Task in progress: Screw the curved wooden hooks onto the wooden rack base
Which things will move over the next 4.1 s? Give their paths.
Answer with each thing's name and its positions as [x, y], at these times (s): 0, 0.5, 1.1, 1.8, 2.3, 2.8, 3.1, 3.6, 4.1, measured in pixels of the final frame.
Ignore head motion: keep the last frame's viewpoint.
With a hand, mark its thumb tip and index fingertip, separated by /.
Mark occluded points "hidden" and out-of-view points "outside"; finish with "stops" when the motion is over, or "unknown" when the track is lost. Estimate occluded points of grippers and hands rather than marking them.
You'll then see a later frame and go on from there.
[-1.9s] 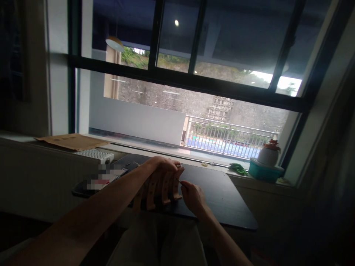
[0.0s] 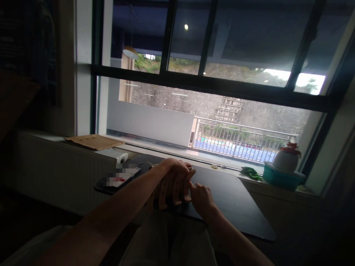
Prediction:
right hand: [187, 192]/[189, 186] [192, 185]/[192, 182] [197, 190]/[193, 187] [196, 190]/[191, 187] [196, 192]/[191, 188] [194, 187]/[191, 184] [195, 193]/[189, 186] [192, 188]/[193, 186] [189, 188]/[190, 185]

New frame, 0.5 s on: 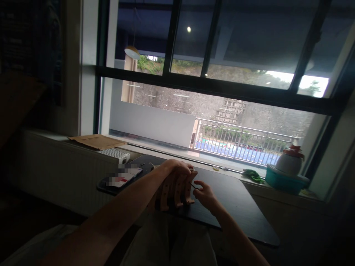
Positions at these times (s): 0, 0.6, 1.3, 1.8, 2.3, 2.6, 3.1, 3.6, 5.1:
right hand: [194, 186]/[194, 183] [199, 192]/[195, 188] [198, 192]/[193, 188] [198, 194]/[193, 189] [196, 189]/[193, 186] [197, 195]/[191, 188] [194, 190]/[195, 188] [191, 190]/[192, 187] [195, 191]/[191, 188]

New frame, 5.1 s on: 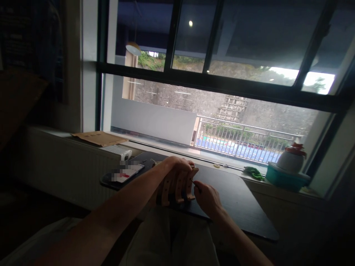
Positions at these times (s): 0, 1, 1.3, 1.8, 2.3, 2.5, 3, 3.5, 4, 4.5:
wooden rack with curved hooks: [176, 185] [176, 185] [175, 185] [175, 185] [175, 185] [175, 185] [176, 186] [176, 183] [176, 178] [173, 177]
black-handled screwdriver: [197, 187] [196, 186] [197, 185] [196, 184] [199, 188] [204, 190] [201, 189] [198, 186] stops
left hand: [192, 173]/[192, 170] [192, 173]/[193, 171] [193, 174]/[193, 170] [192, 174]/[193, 171] [192, 173]/[193, 171] [192, 173]/[193, 170] [192, 173]/[193, 170] [193, 172]/[193, 169] [194, 165]/[196, 161] [194, 197]/[194, 193]
right hand: [196, 187]/[192, 184] [196, 191]/[190, 184] [194, 185]/[195, 185] [194, 191]/[189, 184] [199, 187]/[198, 186] [207, 191]/[205, 190] [201, 190]/[201, 188] [199, 189]/[196, 184] [202, 185]/[200, 183] [199, 188]/[198, 183]

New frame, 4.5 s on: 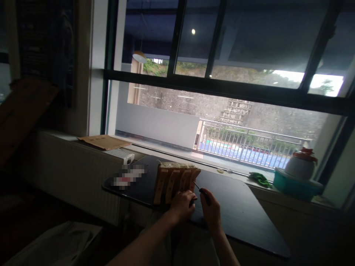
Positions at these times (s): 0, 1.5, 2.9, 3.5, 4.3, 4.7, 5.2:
left hand: [197, 205]/[197, 200] [188, 172]/[189, 169] [188, 174]/[188, 170] stops
right hand: [202, 196]/[201, 190] [203, 195]/[203, 191] [207, 193]/[203, 194] [200, 188]/[201, 188] [198, 190]/[199, 186] [195, 193]/[196, 187] [195, 193]/[196, 187]

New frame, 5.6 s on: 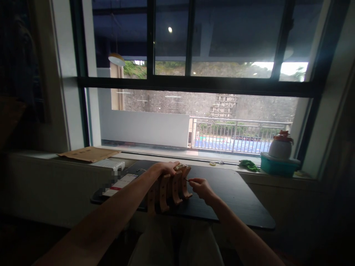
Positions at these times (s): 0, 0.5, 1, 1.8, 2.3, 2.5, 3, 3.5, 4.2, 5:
right hand: [189, 184]/[190, 180] [193, 185]/[191, 182] [193, 182]/[191, 182] [191, 185]/[191, 185] stops

